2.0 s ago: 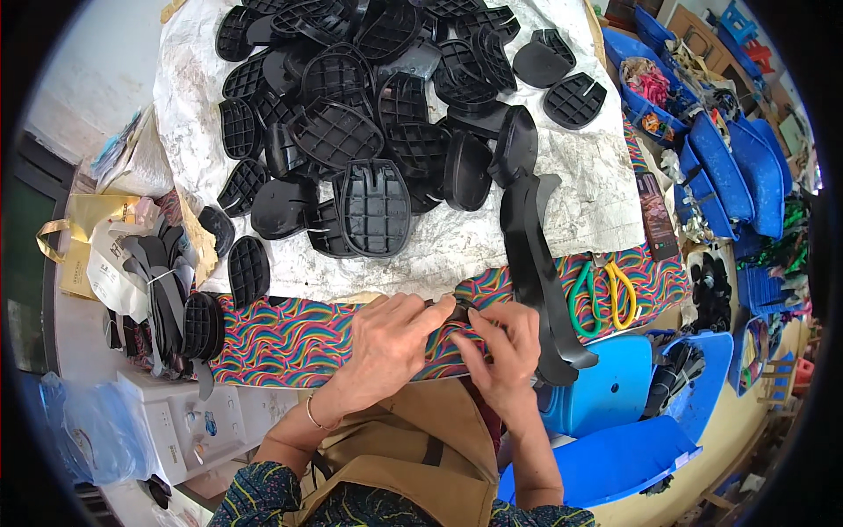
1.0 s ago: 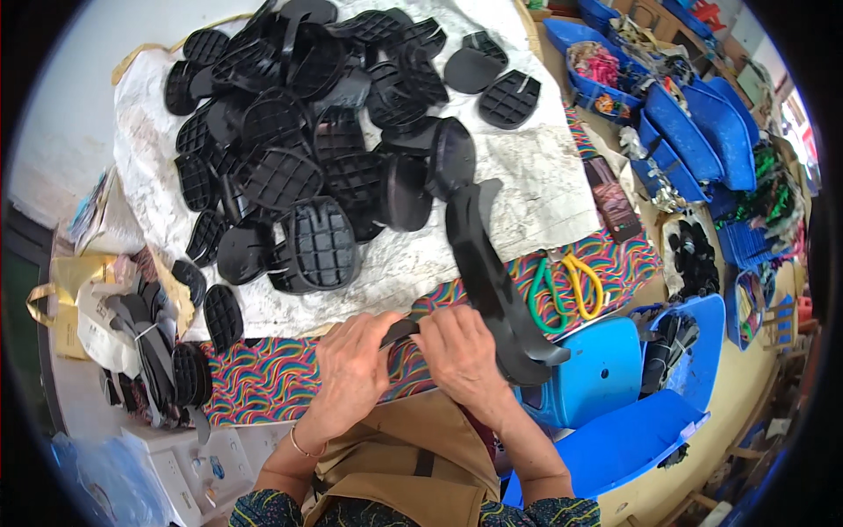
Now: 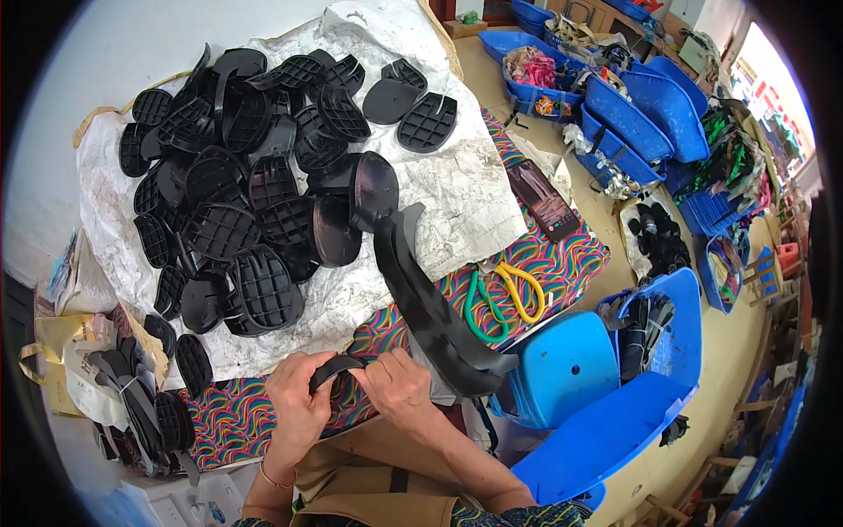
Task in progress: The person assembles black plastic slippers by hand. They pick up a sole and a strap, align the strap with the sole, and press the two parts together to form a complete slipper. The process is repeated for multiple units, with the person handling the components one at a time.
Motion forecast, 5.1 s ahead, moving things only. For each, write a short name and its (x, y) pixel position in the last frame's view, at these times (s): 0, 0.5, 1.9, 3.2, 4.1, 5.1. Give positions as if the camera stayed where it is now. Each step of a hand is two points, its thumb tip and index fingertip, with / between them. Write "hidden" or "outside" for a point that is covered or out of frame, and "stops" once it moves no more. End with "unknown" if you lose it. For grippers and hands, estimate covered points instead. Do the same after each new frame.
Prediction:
black plastic heel sole with edge strip: (335, 368) (338, 371) (345, 405) (359, 382) (351, 404) (326, 402)
left hand: (332, 375)/(331, 359) (333, 377)/(341, 358) (323, 430)/(342, 434) (312, 369)/(341, 359) (329, 375)/(345, 375) (312, 414)/(335, 341)
right hand: (354, 372)/(377, 380) (353, 377)/(374, 380) (389, 367)/(363, 392) (411, 371)/(393, 358) (379, 373)/(370, 370) (372, 364)/(351, 362)

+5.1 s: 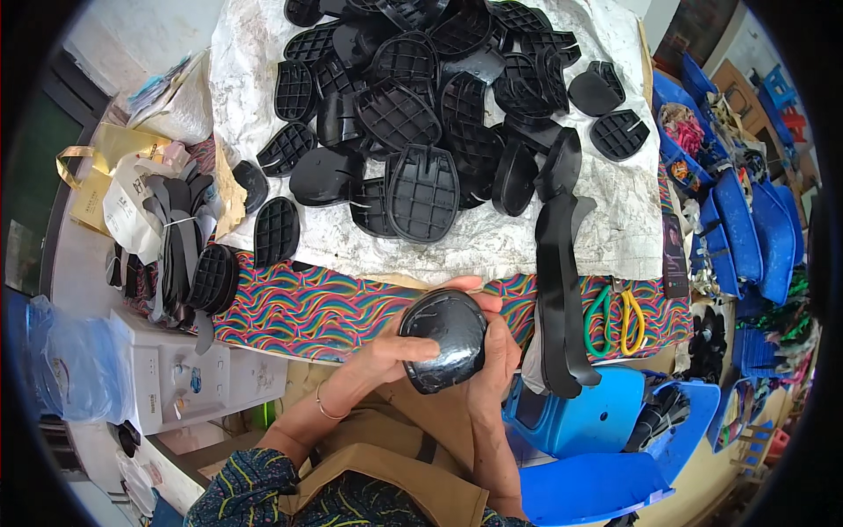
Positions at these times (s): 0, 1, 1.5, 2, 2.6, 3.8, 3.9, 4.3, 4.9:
black plastic heel sole with edge strip: (443, 340) (435, 314) (437, 301) (422, 291) (194, 246) (216, 280) stops
black plastic gridded heel sole: (275, 232) (275, 232) (275, 232) (275, 232) (275, 232) (260, 238) (258, 235) (228, 242) (213, 259)
left hand: (438, 349)/(480, 283) (420, 296)/(462, 257) (415, 271)/(447, 243) (404, 267)/(431, 233) (251, 249)/(200, 209) (268, 216)/(260, 198) (259, 214)/(254, 196) (200, 230)/(199, 222) (174, 258)/(200, 242)
right hand: (499, 322)/(471, 309) (478, 326)/(465, 307) (425, 348)/(472, 286) (455, 329)/(465, 282) (419, 337)/(418, 311) (362, 312)/(367, 278) (361, 312)/(367, 278) (363, 311)/(369, 277) (371, 316)/(371, 284)

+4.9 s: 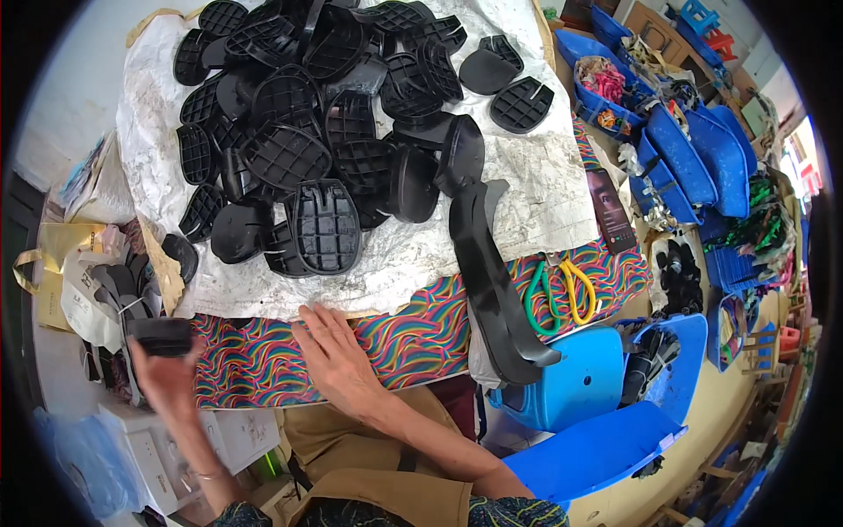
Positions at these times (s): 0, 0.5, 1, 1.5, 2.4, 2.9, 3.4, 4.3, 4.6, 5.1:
black plastic gridded heel sole: (163, 336) (339, 333) (347, 331) stops
long curved black strap: (486, 277) (486, 269) (487, 271) (489, 276) (566, 265) (616, 323) (638, 411) (479, 380) (467, 389) (438, 357)
left hand: (132, 343)/(150, 321) (297, 361)/(307, 335) (309, 364)/(300, 344) (306, 355)/(292, 351) (483, 314)/(492, 295) (481, 310)/(493, 289) (519, 339)/(537, 305) (458, 357)/(470, 350) (446, 376)/(445, 368) (350, 326)/(335, 291)
right hand: (316, 353)/(306, 324) (469, 299)/(486, 275) (478, 292)/(487, 277) (489, 291)/(493, 283) (567, 301)/(570, 297) (626, 337)/(616, 333) (688, 399)/(679, 388) (617, 424)/(597, 437) (452, 389)/(454, 381) (418, 345)/(414, 343)

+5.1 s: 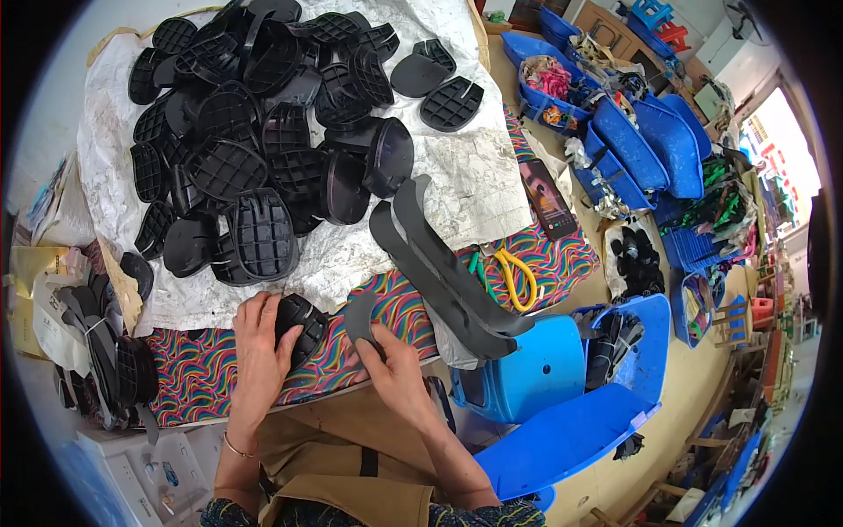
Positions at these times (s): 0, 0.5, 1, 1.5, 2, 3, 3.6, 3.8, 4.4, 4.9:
black plastic gridded heel sole: (292, 331) (292, 375) (311, 378) (338, 371) (334, 368) (332, 355) (325, 346) (317, 350) (331, 342) (340, 352)
long curved black strap: (379, 353) (383, 343) (381, 350) (377, 342) (379, 338) (372, 347) (383, 350) (401, 331) (386, 354) (369, 340)
left hand: (294, 330)/(277, 296) (293, 367)/(277, 325) (311, 367)/(306, 329) (334, 362)/(328, 328) (332, 360)/(327, 322) (326, 346)/(323, 319) (320, 335)/(310, 304) (310, 338)/(301, 305) (321, 329)/(310, 299) (326, 378)/(300, 331)
right hand: (359, 344)/(356, 342) (366, 337)/(363, 336) (375, 353)/(369, 335) (376, 349)/(365, 321) (380, 347)/(374, 320) (377, 360)/(365, 334) (390, 373)/(376, 360) (413, 352)/(405, 331) (383, 375)/(378, 357) (390, 356)/(383, 339)

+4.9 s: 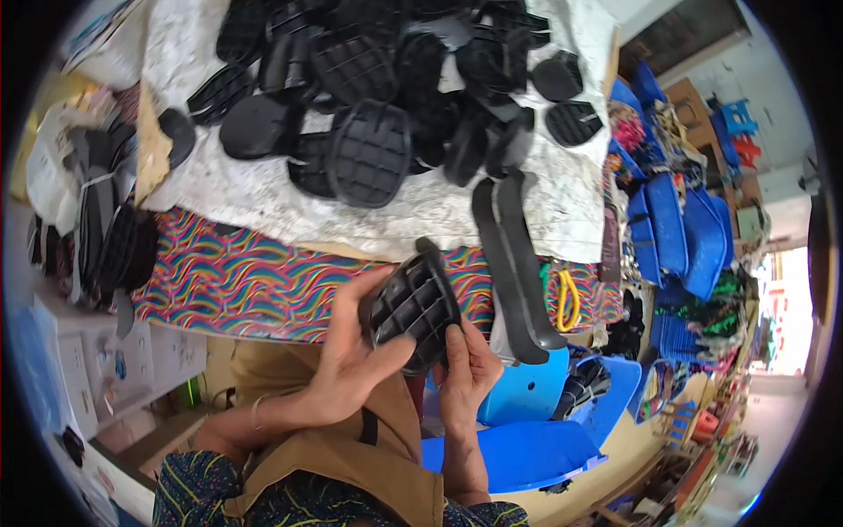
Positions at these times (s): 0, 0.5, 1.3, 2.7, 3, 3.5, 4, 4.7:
black plastic gridded heel sole: (411, 311) (326, 383) (372, 359) (357, 378) (355, 362) (379, 334) (419, 314) (440, 312)
long curved black strap: (450, 311) (371, 361) (393, 358) (409, 351) (386, 322) (393, 281) (427, 266) (449, 273)
left hand: (405, 338)/(390, 277) (363, 389)/(399, 323) (345, 366)/(407, 298) (358, 362)/(365, 326) (354, 343)/(351, 298) (383, 310)/(383, 269) (413, 291)/(429, 253) (431, 290)/(447, 255)
right hand: (452, 331)/(448, 312) (386, 370)/(377, 342) (422, 374)/(412, 369) (459, 360)/(463, 349) (427, 367)/(431, 356) (418, 333)/(416, 327) (438, 337)/(432, 309) (429, 353)/(431, 320)

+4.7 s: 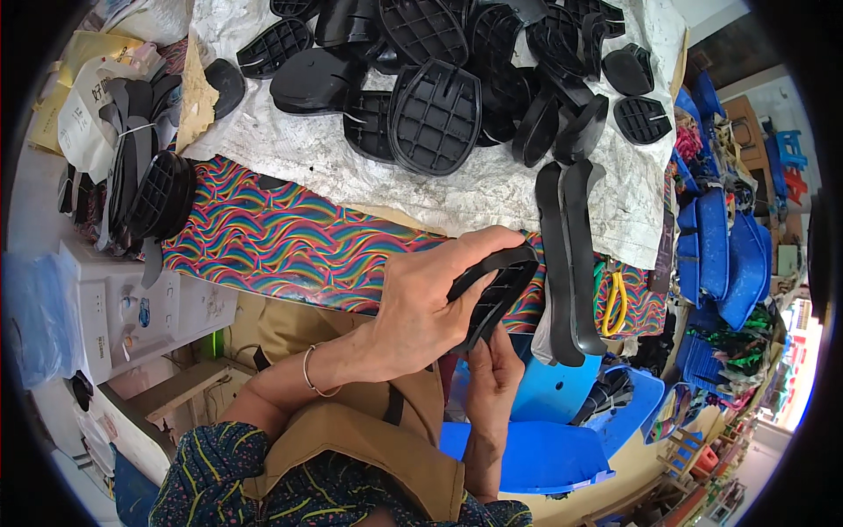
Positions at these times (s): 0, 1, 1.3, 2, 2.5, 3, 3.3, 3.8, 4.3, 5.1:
black plastic gridded heel sole: (491, 296) (464, 297) (463, 292) (463, 312) (522, 312) (520, 302) (516, 307) (492, 311) (479, 311) (420, 333)
long curved black strap: (507, 256) (474, 243) (475, 247) (479, 265) (529, 258) (541, 249) (540, 254) (517, 260) (500, 260) (449, 289)
left hand: (488, 272)/(512, 236) (464, 269)/(455, 230) (460, 275)/(461, 241) (477, 292)/(484, 244) (465, 256)/(500, 242) (477, 302)/(481, 291) (478, 288)/(472, 286) (488, 274)/(490, 257) (490, 288)/(496, 250) (454, 327)/(488, 270)
right hand: (472, 339)/(478, 303) (500, 324)/(487, 287) (486, 313)/(484, 283) (505, 299)/(507, 276) (577, 300)/(546, 286) (576, 305)/(546, 294) (570, 310)/(545, 296) (542, 311)/(527, 289) (527, 309)/(517, 283) (471, 305)/(467, 283)

